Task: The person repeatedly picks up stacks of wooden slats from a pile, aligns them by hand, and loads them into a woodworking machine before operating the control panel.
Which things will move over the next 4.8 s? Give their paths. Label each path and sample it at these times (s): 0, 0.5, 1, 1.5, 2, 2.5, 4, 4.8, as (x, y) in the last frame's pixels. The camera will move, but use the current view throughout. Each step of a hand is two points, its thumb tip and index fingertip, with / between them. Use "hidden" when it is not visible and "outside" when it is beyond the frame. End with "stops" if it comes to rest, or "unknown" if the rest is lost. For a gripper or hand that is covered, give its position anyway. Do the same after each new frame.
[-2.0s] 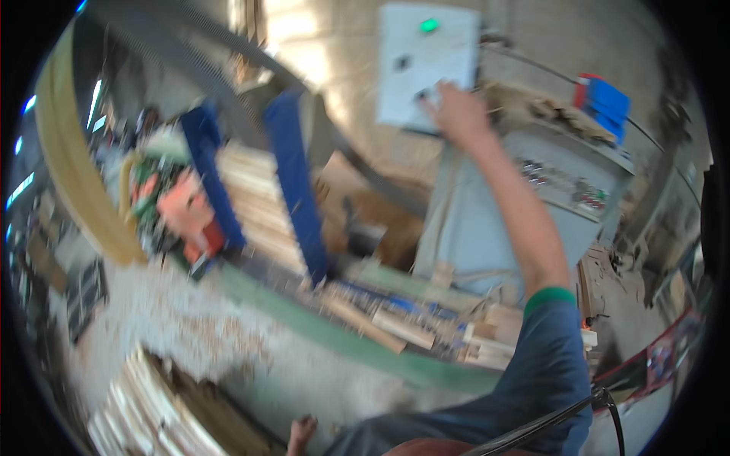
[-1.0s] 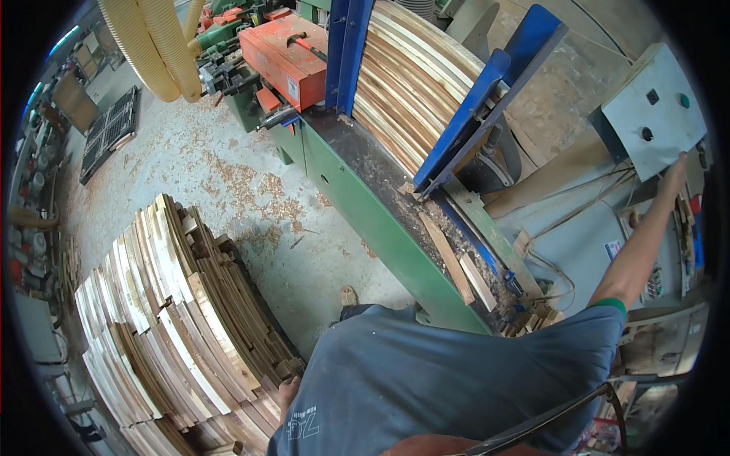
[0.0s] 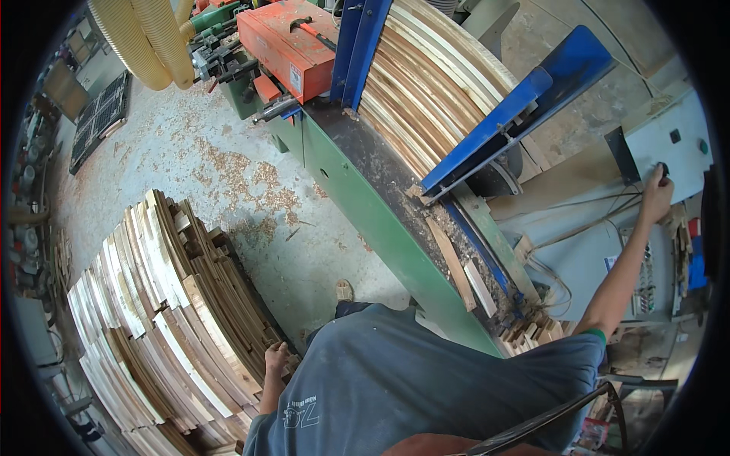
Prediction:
left hand: (284, 342)/(283, 342) (276, 365)/(272, 362) (235, 360)/(220, 353) (243, 372)/(227, 365) (243, 375)/(224, 368) unknown
right hand: (661, 167)/(663, 181) (649, 166)/(660, 171) (407, 318)/(414, 306) (400, 341)/(406, 332) (394, 334)/(400, 325) (398, 337)/(404, 328) (337, 349)/(336, 348) (299, 378)/(305, 375)

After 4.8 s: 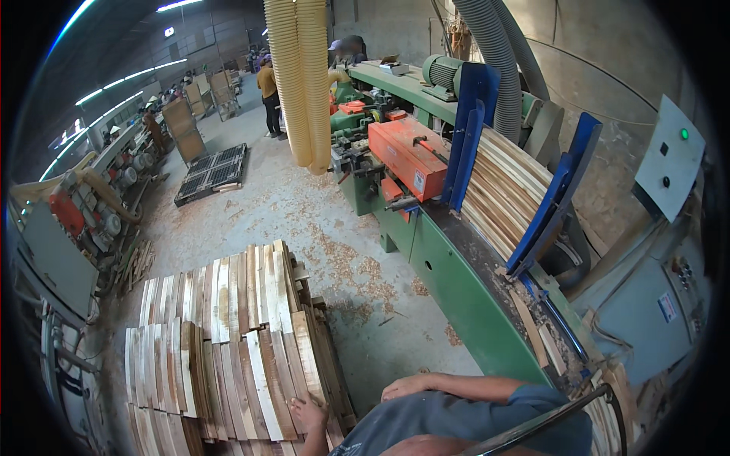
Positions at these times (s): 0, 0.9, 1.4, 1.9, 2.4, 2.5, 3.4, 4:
right hand: (383, 398)/(386, 403) (372, 397)/(375, 405) (379, 401)/(381, 403) (381, 410)/(382, 408) (381, 408)/(382, 407) (384, 408)/(383, 407) (641, 359)/(630, 339) (565, 354)/(532, 260)

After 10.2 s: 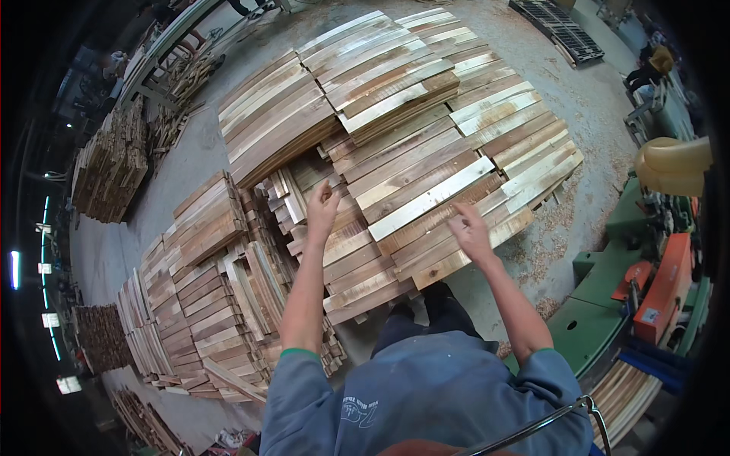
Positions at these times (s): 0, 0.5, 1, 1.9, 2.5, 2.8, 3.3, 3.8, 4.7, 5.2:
bundle of wooden slats: (400, 105) (405, 104) (414, 103) (473, 219) (527, 283) (549, 351) (587, 409) (578, 417) (602, 415) (599, 421)
left hand: (335, 191)/(327, 179) (364, 157)/(347, 155) (364, 163)/(342, 153) (443, 212)/(468, 218) (508, 256)/(539, 264) (554, 315)/(574, 327) (599, 359)/(591, 358) (603, 379)/(594, 408) (610, 386)/(596, 413) (609, 396)/(594, 420)
right hand: (451, 223)/(455, 205) (422, 206)/(423, 192) (412, 170)/(421, 161) (499, 240)/(463, 235) (483, 340)/(545, 315) (530, 390)/(546, 360) (555, 430)/(568, 398) (560, 442)/(565, 418) (569, 422)/(568, 421) (564, 428)/(565, 440)

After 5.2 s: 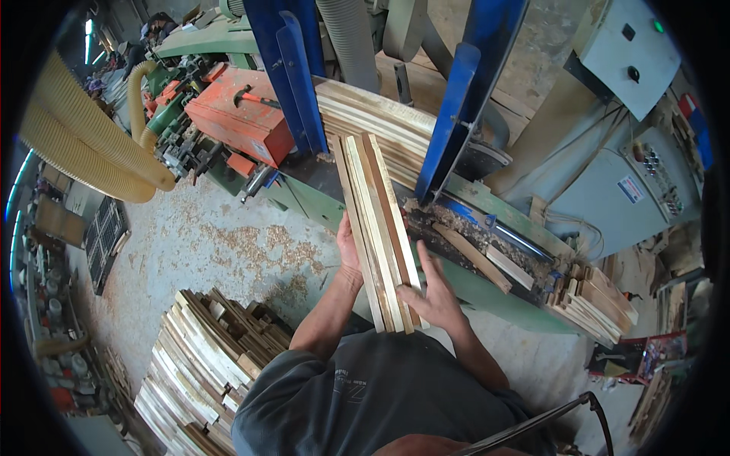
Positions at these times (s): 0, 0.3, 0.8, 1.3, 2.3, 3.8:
bundle of wooden slats: (375, 231) (376, 179) outside outside (386, 95) hidden
left hand: (346, 210)/(389, 199) (365, 176)/(383, 172) outside (372, 14)/outside (396, 107)/(396, 75) outside
right hand: (400, 292)/(427, 244) (370, 255)/(409, 204) (382, 164)/(423, 97) (421, 257)/(448, 226) (407, 292)/(424, 273) (268, 437)/(257, 430)

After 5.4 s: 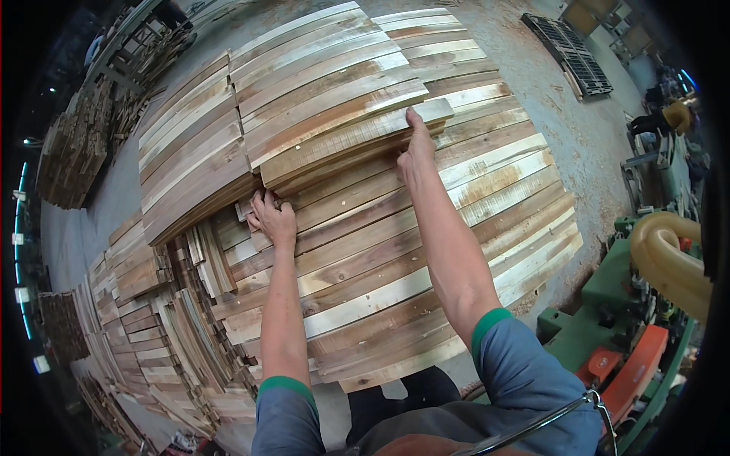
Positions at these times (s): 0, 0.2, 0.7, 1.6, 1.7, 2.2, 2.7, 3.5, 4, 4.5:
bundle of wooden slats: (356, 144) (373, 147) (465, 309) outside outside outside hidden hidden hidden hidden
left hand: (283, 203)/(269, 191) (284, 199)/(273, 183) (300, 220)/(300, 200) outside outside outside unknown
right hand: (407, 109)/(410, 118) (434, 121)/(436, 119) (549, 283)/(535, 248) outside outside outside outside unknown

